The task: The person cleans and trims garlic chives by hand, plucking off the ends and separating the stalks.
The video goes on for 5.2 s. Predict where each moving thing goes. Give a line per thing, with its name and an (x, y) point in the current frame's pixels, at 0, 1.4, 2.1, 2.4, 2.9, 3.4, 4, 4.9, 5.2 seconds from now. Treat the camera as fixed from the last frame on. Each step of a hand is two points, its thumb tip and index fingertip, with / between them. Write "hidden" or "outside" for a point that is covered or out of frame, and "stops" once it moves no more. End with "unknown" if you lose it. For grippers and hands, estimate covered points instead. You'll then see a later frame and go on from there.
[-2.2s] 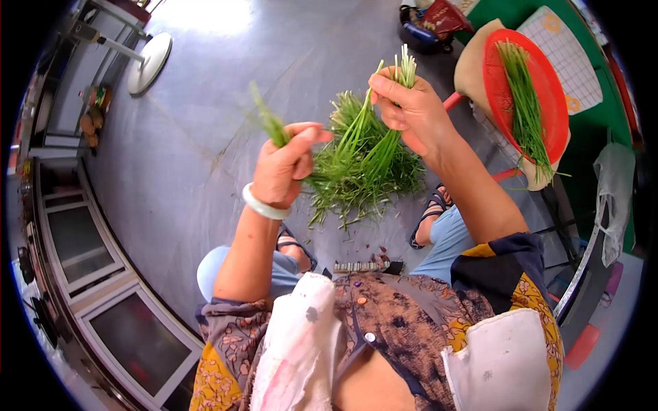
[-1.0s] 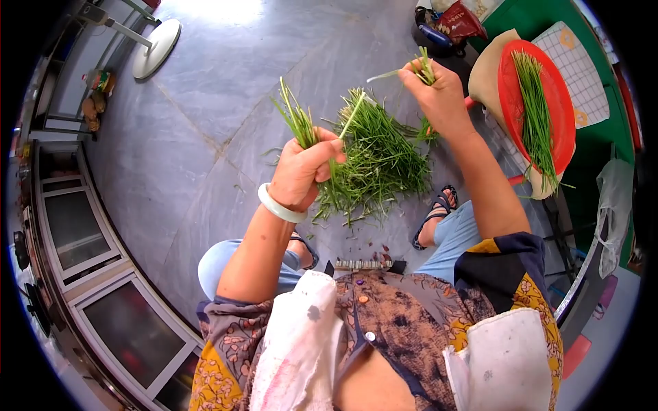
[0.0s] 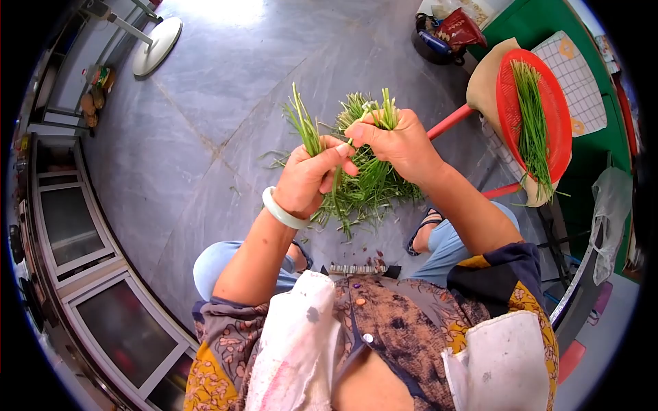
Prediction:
bunch of untrimmed garlic chives: (311, 139) (297, 136) (301, 136) (321, 142) (327, 148) (317, 142) (339, 143) (349, 150) (340, 147)
bunch of trimmed garlic chives: (388, 118) (384, 121) (383, 116) (391, 125) (433, 98) (475, 91) (391, 104) (384, 106) (399, 117)
left hand: (343, 147)/(348, 152) (327, 138)/(336, 141) (331, 137)/(340, 142) (348, 148)/(360, 158) (351, 160)/(359, 170) (342, 154)/(353, 149) (351, 155)/(365, 161) (360, 162)/(365, 174) (352, 157)/(357, 166)
right hand: (356, 130)/(360, 142) (370, 138)/(369, 123) (356, 125)/(352, 129) (386, 81)/(376, 100) (480, 49)/(467, 53) (540, 63)/(525, 55) (368, 107)/(356, 118) (356, 109)/(354, 111) (377, 86)/(370, 84)

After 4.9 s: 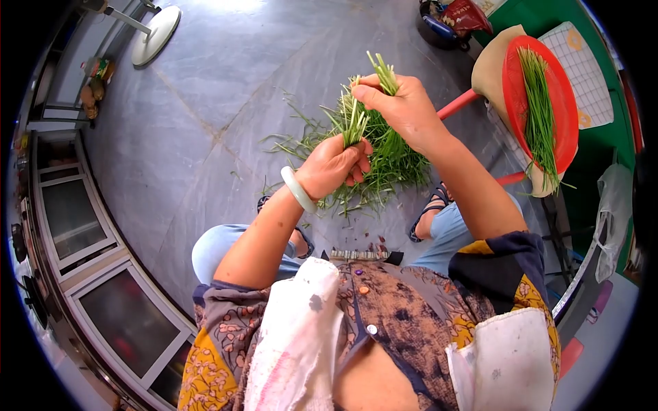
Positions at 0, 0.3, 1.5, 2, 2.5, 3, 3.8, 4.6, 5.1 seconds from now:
bunch of untrimmed garlic chives: (352, 132) (342, 129) (313, 118) (303, 119) (305, 120) (287, 118) (314, 124) stops
bunch of trimmed garlic chives: (389, 86) (405, 97) (388, 120) (363, 110) (406, 71) (387, 103) (382, 102) (379, 112) (390, 95)
left hand: (363, 145)/(369, 156) (355, 139)/(360, 149) (348, 127)/(350, 122) (339, 125)/(341, 123) (337, 128)/(339, 126) (317, 119)/(324, 119) (345, 131)/(349, 138) (343, 133)/(349, 141) (346, 137)/(351, 143)
right hand: (359, 88)/(357, 91) (382, 65)/(373, 63) (362, 81)/(359, 88) (350, 110)/(362, 108) (388, 71)/(391, 72) (366, 114)/(366, 115) (353, 119)/(350, 128) (357, 121)/(370, 122) (372, 94)/(378, 100)

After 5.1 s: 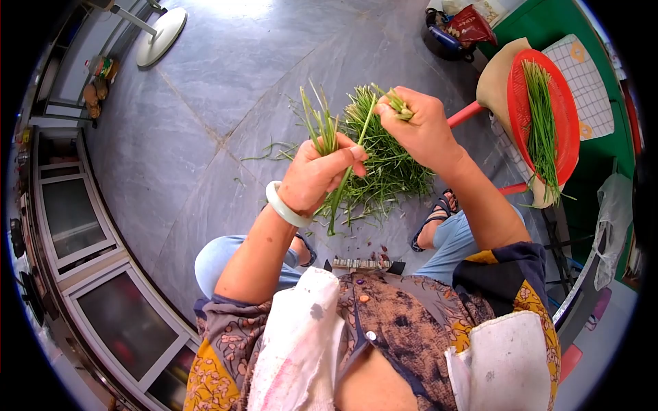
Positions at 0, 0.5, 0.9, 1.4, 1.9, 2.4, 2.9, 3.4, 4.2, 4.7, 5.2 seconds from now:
bunch of untrimmed garlic chives: (326, 140) (317, 135) (328, 134) (331, 146) (330, 145) (332, 130) (344, 136) (351, 133) (294, 112) (332, 130) (330, 130)
bunch of trimmed garlic chives: (399, 109) (406, 107) (391, 113) (447, 96) (476, 87) (467, 111) (408, 132) (404, 120) (423, 137) (391, 114) (401, 109)
left hand: (356, 150)/(360, 155) (347, 146)/(356, 153) (354, 144)/(365, 155) (357, 157)/(365, 169) (354, 159)/(359, 168) (346, 143)/(364, 140) (356, 149)/(372, 147) (361, 148)/(372, 150) (319, 113)/(325, 108) (359, 139)/(360, 139) (355, 138)/(358, 139)
right hand: (382, 108)/(387, 114) (385, 118)/(393, 118) (365, 114)/(356, 126) (495, 49)/(483, 51) (548, 64)/(539, 65) (495, 49)/(473, 51) (393, 99)/(375, 112) (376, 99)/(370, 105) (414, 86)/(409, 93) (365, 123)/(363, 127) (376, 110)/(370, 114)

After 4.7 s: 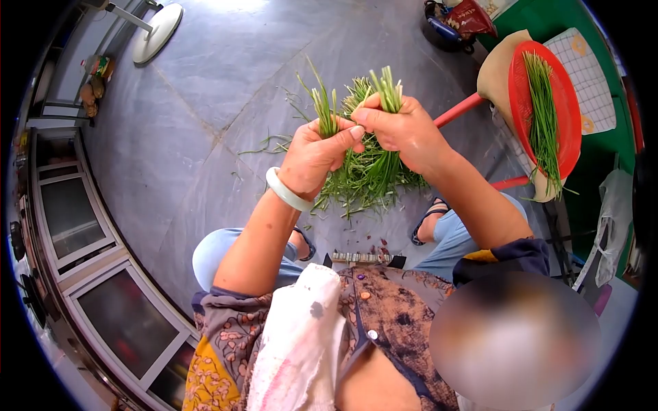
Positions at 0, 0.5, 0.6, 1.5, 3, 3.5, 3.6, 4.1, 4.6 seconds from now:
bunch of trimmed garlic chives: (390, 103) (399, 98) (401, 95) (390, 108) (405, 94) (391, 106) (389, 106) (390, 104) (385, 112)
right hand: (362, 113)/(359, 117) (374, 99)/(367, 103) (375, 98)/(368, 102) (365, 110)/(367, 123) (382, 96)/(376, 93) (368, 114)/(366, 122) (367, 115)/(365, 124) (368, 112)/(366, 122) (372, 121)/(370, 114)

